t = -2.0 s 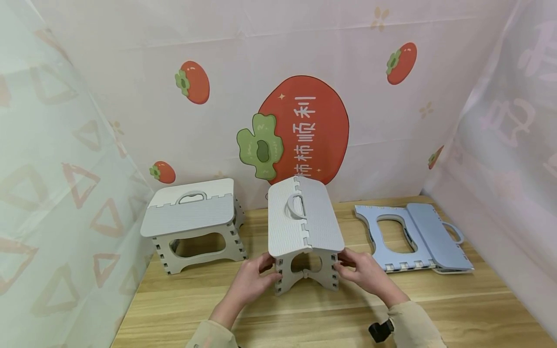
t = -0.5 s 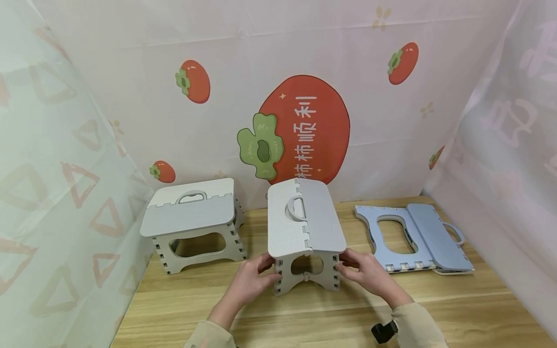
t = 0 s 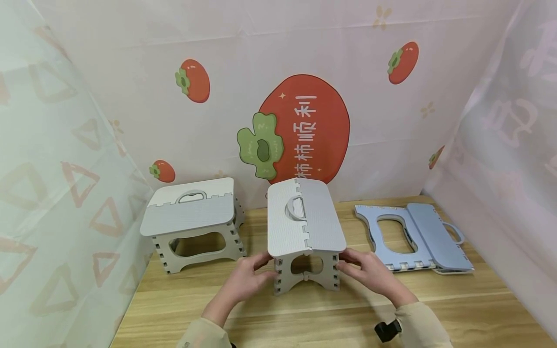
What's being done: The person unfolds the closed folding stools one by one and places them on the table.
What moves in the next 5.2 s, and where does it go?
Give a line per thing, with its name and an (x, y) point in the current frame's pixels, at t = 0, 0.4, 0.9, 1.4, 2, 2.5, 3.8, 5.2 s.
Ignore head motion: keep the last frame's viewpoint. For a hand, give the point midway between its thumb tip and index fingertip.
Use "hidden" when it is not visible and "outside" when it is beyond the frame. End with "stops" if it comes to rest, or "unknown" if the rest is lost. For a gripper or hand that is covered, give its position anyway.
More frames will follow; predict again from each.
left hand: (272, 263) (257, 245) (261, 224) (278, 219) (289, 220) (290, 222) (284, 215) (285, 213)
right hand: (333, 259) (348, 237) (334, 231) (317, 231) (306, 223) (305, 224) (300, 230) (295, 255)

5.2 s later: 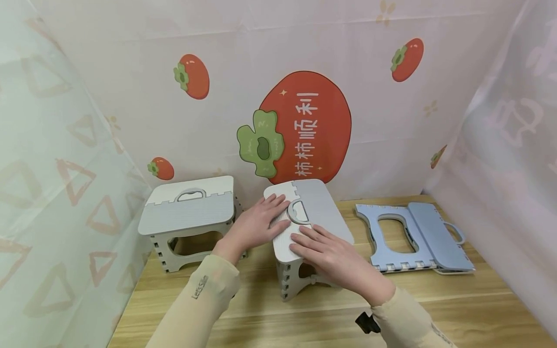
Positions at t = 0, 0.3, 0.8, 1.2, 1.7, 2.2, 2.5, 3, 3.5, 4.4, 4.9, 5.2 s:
left hand: (285, 213) (283, 219) (282, 227) (286, 229) (290, 230) (293, 231) (295, 232) (291, 230) (291, 228) (293, 228) (290, 226) (287, 225)
right hand: (296, 256) (301, 258) (317, 252) (318, 252) (318, 253) (316, 250) (316, 248) (318, 245) (320, 241) (319, 234) (319, 233) (319, 229)

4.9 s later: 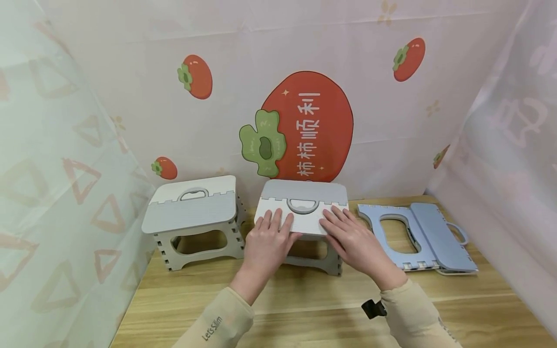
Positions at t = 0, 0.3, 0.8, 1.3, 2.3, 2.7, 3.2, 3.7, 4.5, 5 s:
left hand: (292, 225) (289, 224) (287, 222) (287, 222) (289, 235) (293, 237) (281, 221) (283, 230) (289, 241) (294, 239)
right hand: (321, 232) (321, 228) (321, 224) (321, 224) (333, 219) (321, 224) (319, 226) (317, 225) (309, 233) (302, 235)

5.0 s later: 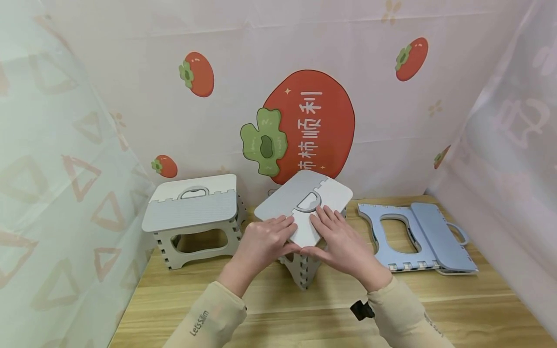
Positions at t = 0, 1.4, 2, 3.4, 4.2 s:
left hand: (295, 238) (289, 231) (287, 230) (297, 243) (308, 241)
right hand: (304, 235) (303, 238) (316, 237) (338, 225) (317, 232)

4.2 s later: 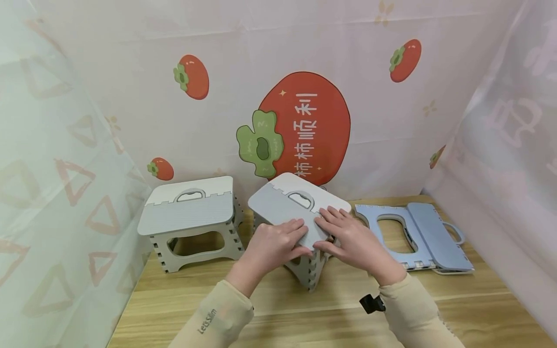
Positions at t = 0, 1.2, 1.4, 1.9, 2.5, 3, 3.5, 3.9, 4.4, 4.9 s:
grey and white folding stool: (298, 218) (286, 211) (283, 211) (275, 211) (268, 210) stops
light blue folding stool: (417, 237) (417, 237) (417, 237) (417, 237) (417, 237) (417, 237) (416, 237) (416, 238) (408, 243) (397, 247)
left hand: (305, 242) (279, 220) (278, 219) (270, 219) (263, 217) (262, 217) (271, 222) (300, 241) (319, 263) (330, 272)
right hand: (313, 233) (311, 223) (310, 220) (306, 220) (317, 219) (370, 240) (384, 255) (383, 258) (374, 258) (364, 260)

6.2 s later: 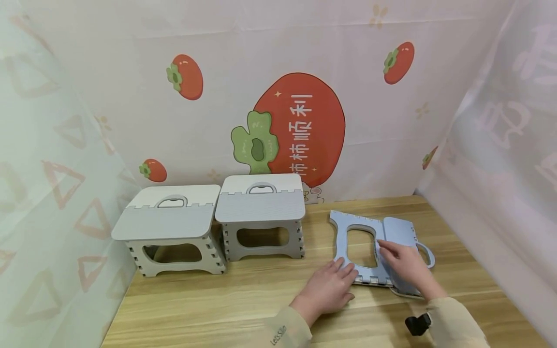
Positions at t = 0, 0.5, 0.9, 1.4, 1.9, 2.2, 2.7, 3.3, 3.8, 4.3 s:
light blue folding stool: (383, 251) (382, 251) (378, 254) (372, 259) (371, 261) (371, 260) (370, 260) (369, 252) (368, 244) (367, 240)
left hand: (353, 286) (360, 287) (355, 285) (348, 281) (345, 276) (343, 275) stops
right hand: (376, 247) (410, 241) (418, 243) (429, 250) (424, 265) (418, 268) (415, 266) (416, 247) (416, 234) (414, 225)

